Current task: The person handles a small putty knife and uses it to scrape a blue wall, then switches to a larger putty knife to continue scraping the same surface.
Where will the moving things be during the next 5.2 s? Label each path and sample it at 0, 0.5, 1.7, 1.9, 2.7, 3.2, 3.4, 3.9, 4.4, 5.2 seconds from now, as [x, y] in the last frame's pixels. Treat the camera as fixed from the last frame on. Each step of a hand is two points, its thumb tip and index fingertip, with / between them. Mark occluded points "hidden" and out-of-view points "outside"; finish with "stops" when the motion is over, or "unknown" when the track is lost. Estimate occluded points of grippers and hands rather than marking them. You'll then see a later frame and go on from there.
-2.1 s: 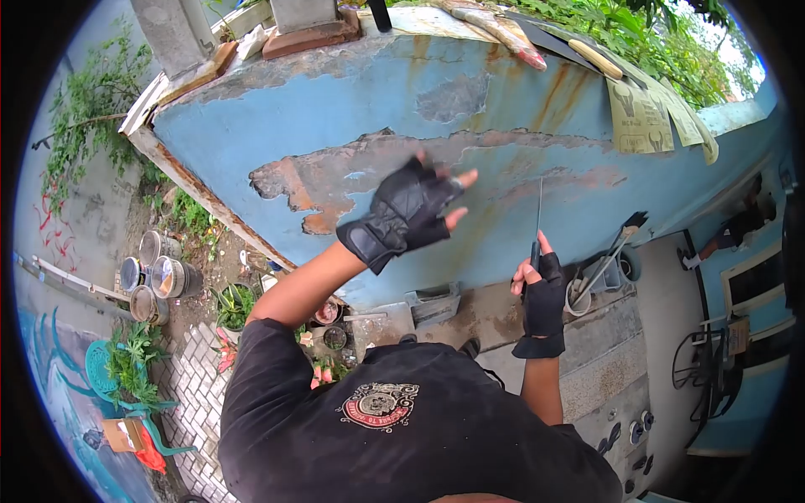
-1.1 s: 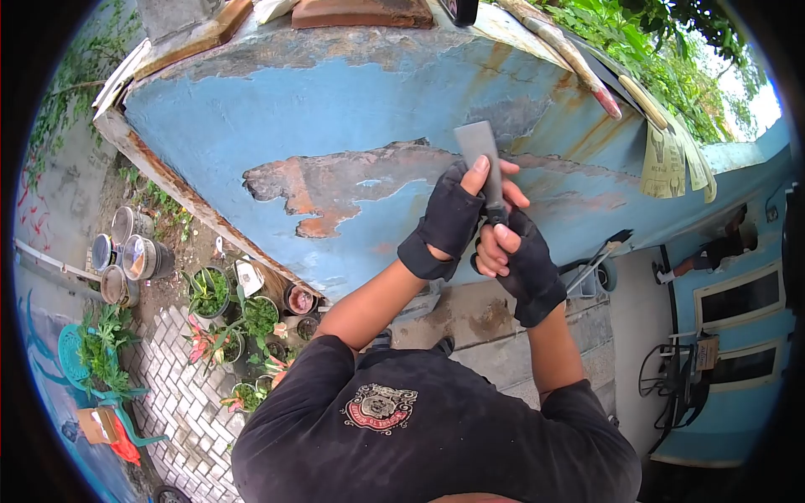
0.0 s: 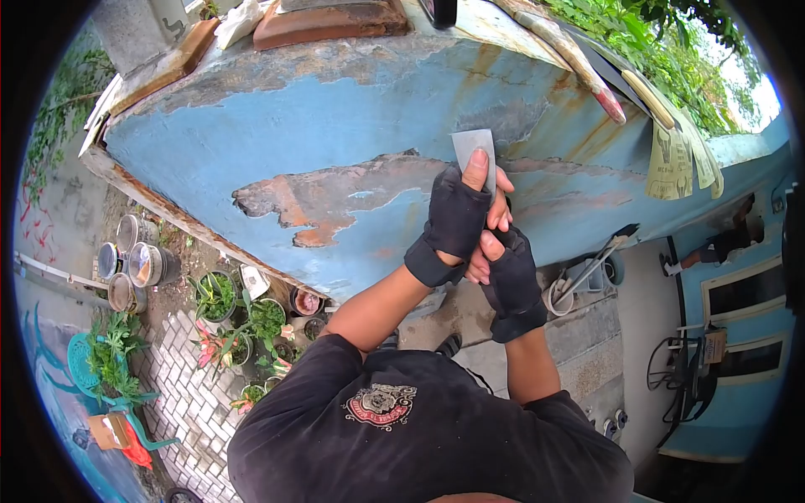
small putty knife with black handle: [482, 191] [487, 189] [502, 222] [546, 240] [472, 226] [481, 224] [483, 218] [502, 213] [522, 177] [527, 175]
left hand: [474, 149]/[503, 188] [478, 146]/[508, 180] [503, 196]/[517, 212] [499, 242]/[513, 227] [487, 225]/[508, 213] [484, 211]/[505, 214] [481, 184]/[506, 193] [503, 174]/[528, 185] [517, 134]/[541, 148] [524, 127]/[546, 151]
right hand: [489, 233]/[492, 248] [497, 230]/[497, 242] [507, 259]/[501, 264] [551, 270]/[533, 239] [494, 283]/[479, 237] [498, 282]/[486, 236] [499, 279]/[484, 227] [518, 260]/[504, 245] [539, 225]/[531, 216] [534, 223]/[532, 230]

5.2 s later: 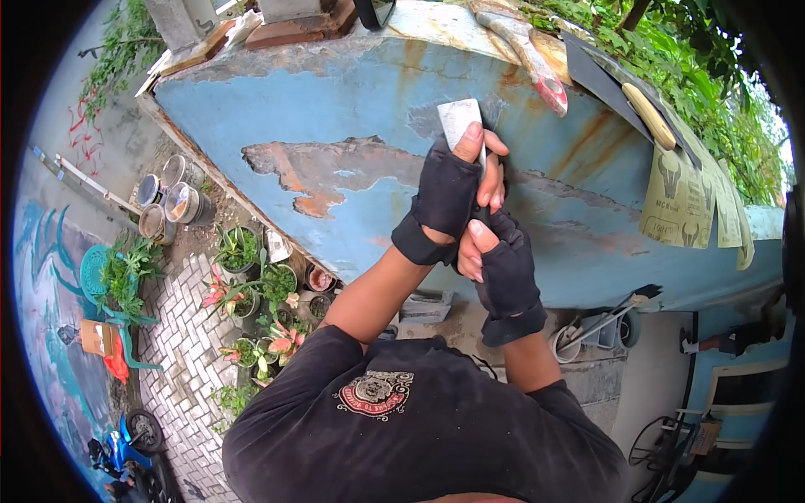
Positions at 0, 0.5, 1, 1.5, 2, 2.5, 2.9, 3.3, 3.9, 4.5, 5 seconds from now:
small putty knife with black handle: [473, 172] [475, 168] [482, 174] [471, 181] [462, 176] [661, 243] [696, 90] [442, 258] [411, 271] [383, 267] [397, 270]
left hand: [470, 122]/[499, 151] [475, 116]/[502, 143] [488, 123]/[511, 153] [480, 127]/[501, 156] [466, 120]/[494, 153] [436, 236]/[449, 235] [427, 285]/[441, 284] [414, 305]/[454, 268] [413, 275]/[421, 290] [384, 269]/[396, 284] [399, 273]/[411, 287]
right hand: [478, 225]/[475, 232] [479, 213]/[480, 222] [488, 220]/[482, 213] [477, 226]/[477, 220] [469, 224]/[465, 223] [641, 308]/[666, 243] [705, 137]/[709, 98] [430, 328]/[454, 284] [735, 216]/[734, 175] [683, 135]/[678, 128] [640, 106]/[654, 101]

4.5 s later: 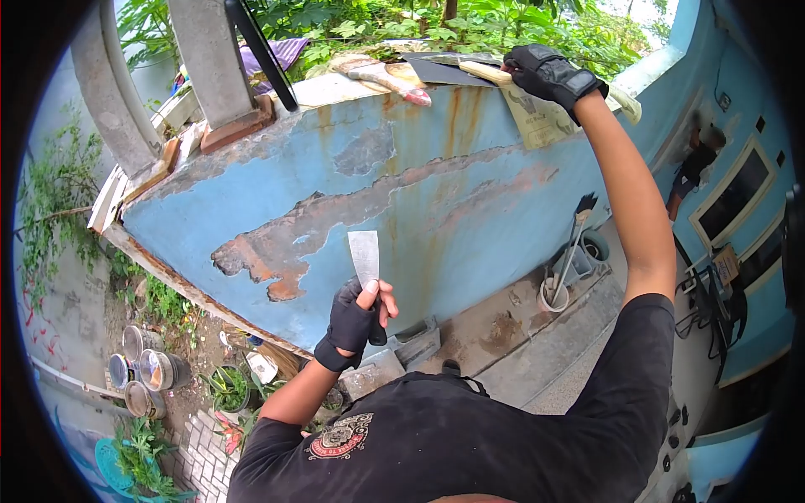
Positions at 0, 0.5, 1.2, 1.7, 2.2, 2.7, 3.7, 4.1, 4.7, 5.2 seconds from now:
small putty knife with black handle: [370, 287] [381, 282] [553, 86] [481, 55] [502, 67] [477, 69] stops
wide putty knife with wooden handle: [469, 67] [466, 65] [586, 168] [596, 288] [612, 295] [615, 300] [494, 334] [446, 350] [447, 334] [447, 337]
left hand: [373, 282]/[387, 290] [385, 277]/[399, 285] [542, 127]/[531, 118] [489, 52]/[469, 43] [505, 71]/[476, 58] [537, 42]/[530, 34] [441, 358]/[446, 350] [347, 371]/[354, 364] [366, 358]/[372, 349] [414, 347]/[415, 327]
right hand: [515, 69]/[510, 66] [474, 71]/[483, 62] [599, 212]/[573, 181] [603, 316]/[588, 292] [620, 324]/[606, 299] [622, 327]/[609, 302] [507, 354]/[493, 342] [449, 370]/[444, 354] [460, 362]/[449, 335] [461, 360]/[448, 339]

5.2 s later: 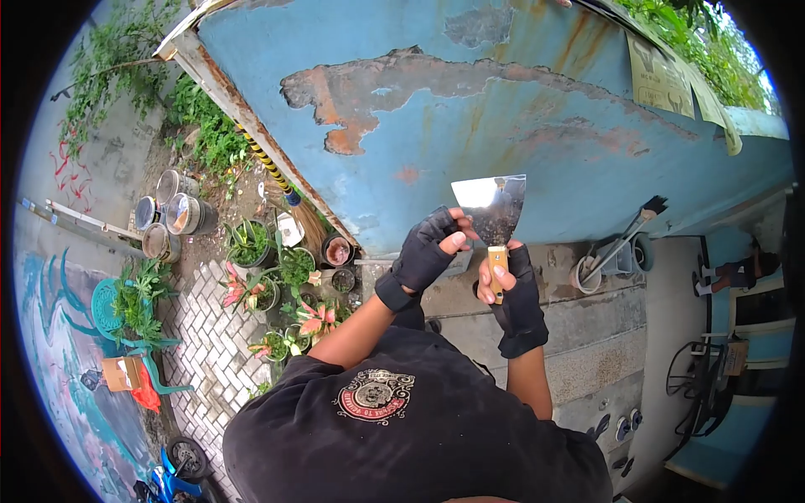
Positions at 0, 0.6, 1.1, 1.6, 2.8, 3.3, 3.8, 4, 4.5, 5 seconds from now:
wide putty knife with wooden handle: [496, 238] [484, 158] [478, 107] [477, 85] [485, 80] [487, 84] [459, 64] [471, 81] [484, 82] [491, 79]
left hand: [459, 233]/[468, 215] [468, 145]/[477, 149] [469, 80]/[493, 94] [465, 52]/[495, 69] [470, 45]/[495, 65] [475, 50]/[494, 65] [445, 28]/[467, 46] [457, 48]/[482, 63] [470, 48]/[498, 62] [462, 45]/[507, 73]
right hand: [501, 266]/[495, 241] [485, 181]/[478, 163] [472, 131]/[467, 117] [470, 104]/[469, 98] [481, 100]/[474, 92] [482, 96]/[478, 91] [455, 83]/[447, 70] [466, 98]/[459, 89] [481, 101]/[477, 96] [491, 98]/[491, 82]

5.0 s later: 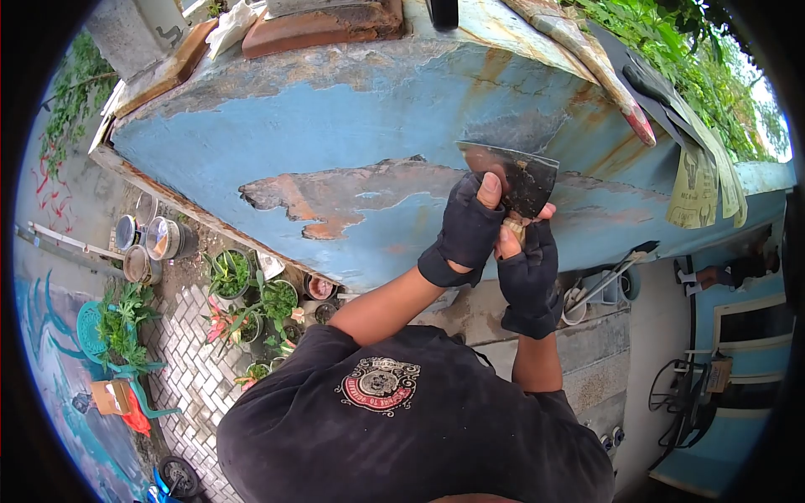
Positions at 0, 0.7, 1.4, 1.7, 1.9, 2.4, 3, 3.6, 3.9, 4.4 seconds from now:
wide putty knife with wooden handle: [513, 209] [503, 209] [476, 207] [499, 215] [497, 218] [504, 220] [488, 224] [468, 226] [487, 222] [497, 211]
left hand: [485, 170]/[534, 199] [485, 169]/[517, 184] [440, 158]/[494, 178] [483, 176]/[513, 189] [478, 172]/[516, 204] [476, 170]/[526, 217] [469, 178]/[506, 201] [457, 184]/[482, 211] [482, 182]/[504, 203] [493, 173]/[514, 184]
right hand: [507, 228]/[510, 203] [490, 231]/[496, 204] [459, 235]/[464, 205] [482, 242]/[484, 218] [481, 242]/[488, 220] [492, 240]/[503, 210] [467, 246]/[481, 219] [432, 250]/[435, 240] [465, 244]/[464, 236] [485, 233]/[480, 221]

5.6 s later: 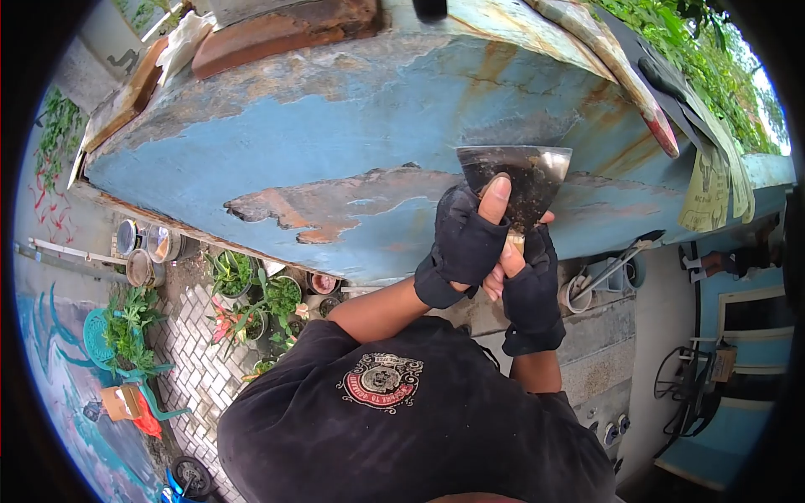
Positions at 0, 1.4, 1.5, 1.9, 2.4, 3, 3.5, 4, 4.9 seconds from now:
left hand: [502, 175]/[535, 186] [497, 175]/[526, 192] [499, 175]/[529, 190] [504, 175]/[527, 180] [505, 175]/[530, 178] stops

